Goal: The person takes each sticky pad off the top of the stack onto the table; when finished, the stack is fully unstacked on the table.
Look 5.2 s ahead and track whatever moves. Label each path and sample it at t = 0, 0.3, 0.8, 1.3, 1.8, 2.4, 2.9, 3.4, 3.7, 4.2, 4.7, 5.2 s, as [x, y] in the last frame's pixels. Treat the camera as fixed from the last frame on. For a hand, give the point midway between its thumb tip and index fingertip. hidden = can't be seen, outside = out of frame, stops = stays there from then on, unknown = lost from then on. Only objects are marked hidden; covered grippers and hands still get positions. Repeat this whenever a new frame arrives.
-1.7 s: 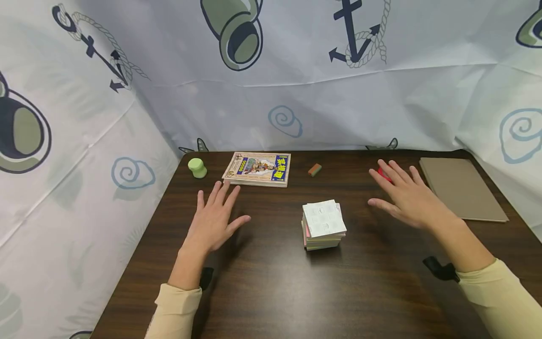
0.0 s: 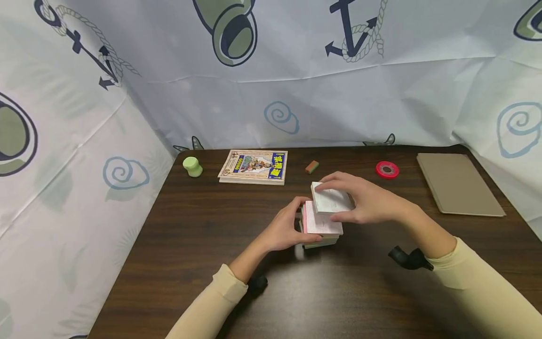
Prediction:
pale green printed sticky pad: [332, 198] [343, 178] [342, 193] stops
pale pink printed sticky pad: [324, 219] [324, 219] [324, 219] [324, 219] [324, 219] [322, 218] [354, 189] [374, 195] stops
right hand: [317, 205] [327, 185] [329, 196] [321, 188] [313, 212] [306, 223] [338, 194] [361, 197] [359, 198] [348, 188] [311, 224] [309, 224]

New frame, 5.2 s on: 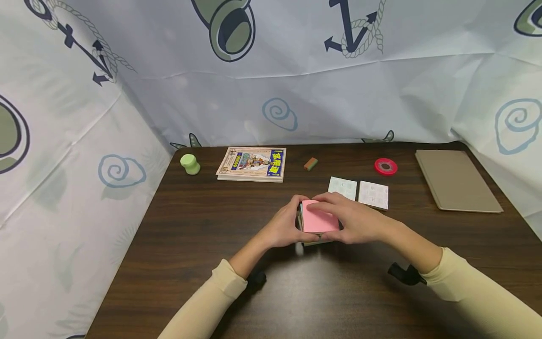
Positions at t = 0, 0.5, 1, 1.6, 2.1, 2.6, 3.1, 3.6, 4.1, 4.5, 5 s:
pink sticky pad: [320, 217] [359, 198] [410, 197] stops
blue sticky pad: hidden [319, 217] [319, 217] [319, 217] [319, 217] [319, 217] [320, 218] [356, 214] [418, 231] stops
right hand: [308, 222] [346, 204] [397, 200] [394, 200] [373, 195] [315, 223] [306, 224] [343, 218] [400, 233] [404, 234] [406, 231]

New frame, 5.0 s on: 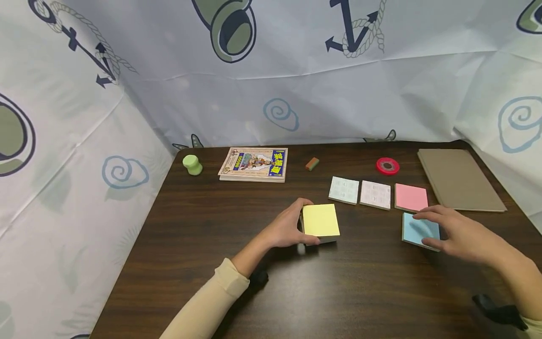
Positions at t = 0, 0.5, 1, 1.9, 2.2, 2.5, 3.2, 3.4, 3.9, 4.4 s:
yellow sticky pad: [321, 220] [321, 220] [319, 221] [379, 225] stops
cream printed sticky pad: hidden hidden hidden [320, 222] [320, 222] [320, 222] [320, 222] [320, 222] [321, 221] [334, 204]
right hand: [408, 231] [338, 224] [304, 226] [362, 228] [364, 228] [365, 227] [316, 228] [311, 230] [310, 228] [323, 211]

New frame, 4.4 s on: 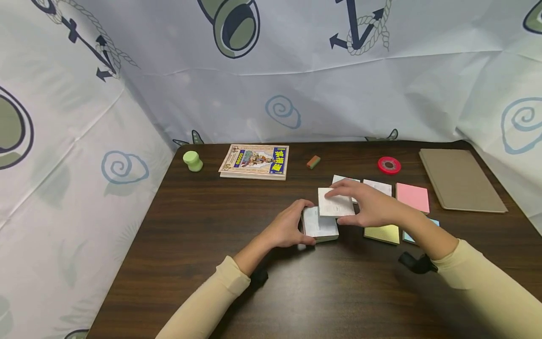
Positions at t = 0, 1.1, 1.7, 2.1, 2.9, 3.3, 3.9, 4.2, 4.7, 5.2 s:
cream printed sticky pad: [336, 202] [352, 162] stops
pale blue printed sticky pad: [320, 223] [320, 223] [320, 223] [320, 223] [321, 221] [329, 220] [319, 185] [310, 184] stops
right hand: [325, 209] [342, 164] [342, 166] [334, 170] [309, 228] [318, 224] [307, 189] [299, 188] [296, 188] [309, 200]

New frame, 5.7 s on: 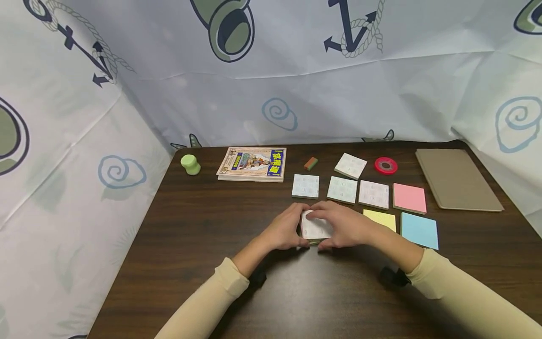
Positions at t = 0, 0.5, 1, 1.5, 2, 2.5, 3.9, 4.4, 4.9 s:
white printed sticky pad: [318, 224] [320, 224] [346, 247] [348, 267] stops
pink sticky pad: hidden [314, 226] [314, 226] [314, 226] [314, 226] [318, 226] [346, 224] [393, 262] [393, 266]
right hand: [305, 231] [309, 229] [334, 253] [336, 273] [329, 252] [307, 232] [335, 230] [379, 267] [380, 272]

